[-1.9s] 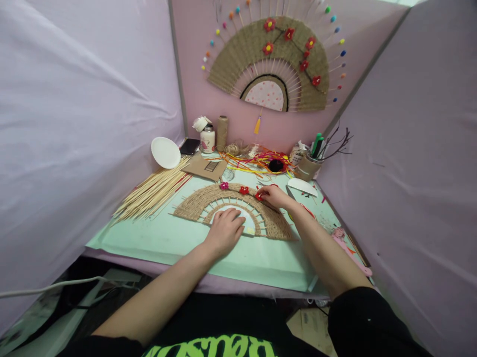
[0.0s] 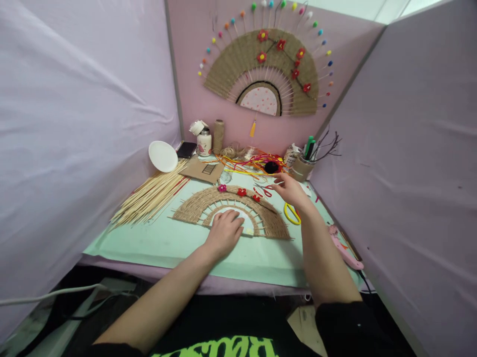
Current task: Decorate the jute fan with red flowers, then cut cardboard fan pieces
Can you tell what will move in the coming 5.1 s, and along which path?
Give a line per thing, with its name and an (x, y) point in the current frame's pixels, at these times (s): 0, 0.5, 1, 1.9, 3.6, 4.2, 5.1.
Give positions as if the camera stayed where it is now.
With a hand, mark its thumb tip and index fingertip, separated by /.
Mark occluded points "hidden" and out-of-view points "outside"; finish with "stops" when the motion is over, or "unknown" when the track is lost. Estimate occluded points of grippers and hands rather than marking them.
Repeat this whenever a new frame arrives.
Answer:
red cord piece: hidden hidden hidden hidden hidden (282, 137) (254, 192)
left hand: (241, 227)/(244, 222) (244, 233)/(250, 227) (263, 237)/(264, 238) (275, 250)/(272, 247) unknown
right hand: (272, 186)/(272, 178) (267, 203)/(270, 200) (273, 192)/(275, 189) (280, 161)/(281, 164) (272, 153)/(271, 154) (287, 136)/(290, 139) (256, 183)/(255, 184)

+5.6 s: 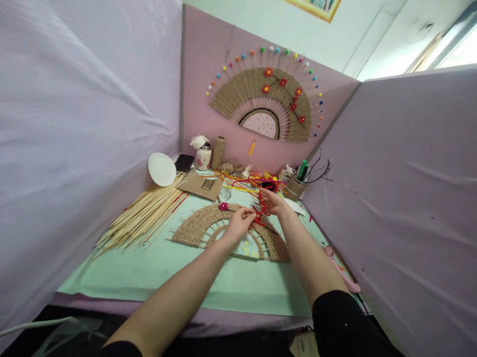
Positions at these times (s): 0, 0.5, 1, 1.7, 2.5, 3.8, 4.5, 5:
small plastic bag of pink clay: hidden hidden hidden hidden (264, 162) (221, 222) (216, 220) (217, 220)
left hand: (257, 213)/(255, 213) (256, 223)/(257, 220) (259, 234)/(262, 233) (259, 244)/(264, 242) (260, 232)/(265, 231) (224, 227)/(218, 240) (219, 225)/(215, 237) (218, 228)/(212, 239)

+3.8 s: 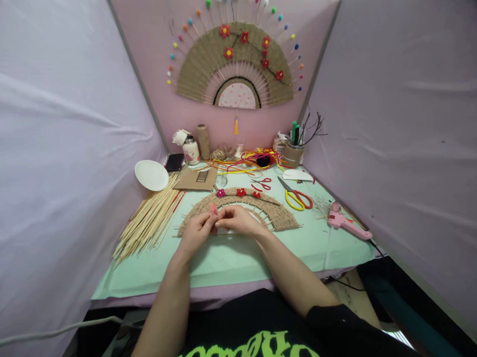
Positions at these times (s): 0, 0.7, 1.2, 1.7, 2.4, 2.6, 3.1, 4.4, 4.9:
small plastic bag of pink clay: (214, 210) (209, 210) (210, 209) (205, 208) (209, 212) (210, 214) (212, 214) hidden (191, 219)
left hand: (218, 214)/(217, 227) (213, 213)/(213, 225) (214, 216)/(211, 227) (216, 218)/(211, 226) (215, 216)/(211, 201) (214, 216)/(212, 203) (216, 216)/(215, 204) unknown
right hand: (213, 225)/(219, 223) (214, 215)/(220, 218) (221, 209)/(221, 215) (225, 212)/(220, 214) (223, 212)/(216, 212) (221, 213)/(215, 215) (220, 216)/(218, 217) (216, 215)/(208, 214) (220, 211)/(213, 209)

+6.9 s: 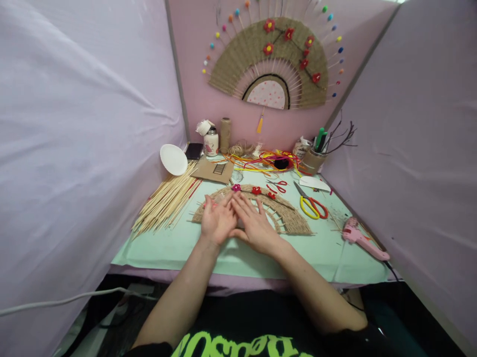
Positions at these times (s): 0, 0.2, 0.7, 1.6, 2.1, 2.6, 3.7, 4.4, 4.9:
tiny pink clay ball: hidden hidden hidden (245, 208) (261, 199) (284, 201) (284, 201) hidden hidden
left hand: (209, 194)/(236, 190) (216, 194)/(245, 192) (217, 195)/(243, 193) (220, 197)/(242, 197) (224, 196)/(244, 196) (225, 196)/(243, 196) (226, 196)/(243, 196) (225, 196)/(243, 196) (236, 199)/(229, 185)
right hand: (228, 227)/(229, 199) (228, 224)/(230, 195) (227, 229)/(229, 199) (247, 206)/(245, 204) (265, 199)/(263, 200) (285, 201)/(281, 201) (289, 206)/(283, 199) (287, 207)/(280, 202) (281, 186)/(275, 178)

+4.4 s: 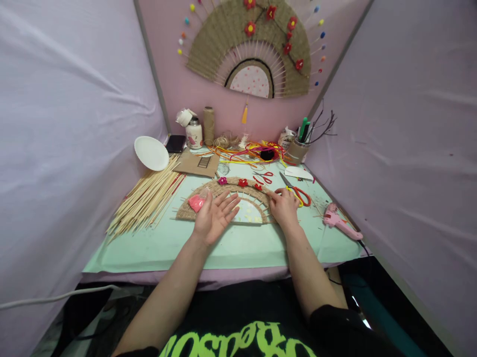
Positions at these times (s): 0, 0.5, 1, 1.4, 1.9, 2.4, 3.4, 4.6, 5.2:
small plastic bag of pink clay: (197, 202) (197, 202) (204, 196) (211, 190) (215, 194) (214, 194) (217, 201) (218, 194) (218, 196)
left hand: (210, 190)/(229, 189) (221, 193)/(213, 179) unknown
right hand: (273, 198)/(267, 193) (267, 177)/(260, 169) (229, 196)/(221, 193) (231, 194)/(227, 192) (229, 194)/(234, 187) (233, 194)/(230, 194) (229, 196)/(231, 194) (223, 201)/(221, 194) (222, 202)/(221, 202)

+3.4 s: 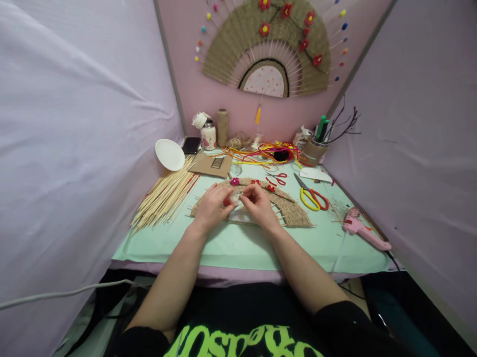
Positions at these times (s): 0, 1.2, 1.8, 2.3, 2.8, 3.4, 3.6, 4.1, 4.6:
small plastic bag of pink clay: (230, 200) (231, 194) (231, 196) (231, 196) (209, 191) hidden hidden hidden (213, 195)
tiny pink clay ball: hidden hidden hidden hidden (246, 188) (233, 197) (228, 199) (235, 197) (253, 185)
left hand: (235, 203)/(237, 190) (233, 196)/(227, 186) (234, 197)/(228, 191) (233, 197)/(227, 191) (212, 191)/(205, 183) (230, 195)/(232, 195) (222, 188)/(223, 199) (224, 185)/(223, 182) (239, 192)/(240, 181)
right hand: (241, 196)/(243, 195) (235, 201)/(233, 194) (234, 202)/(234, 202) (235, 202)/(238, 203) (247, 190)/(247, 189) (236, 201)/(231, 197) (234, 205)/(228, 199) (238, 198)/(234, 196) (254, 186)/(251, 185)

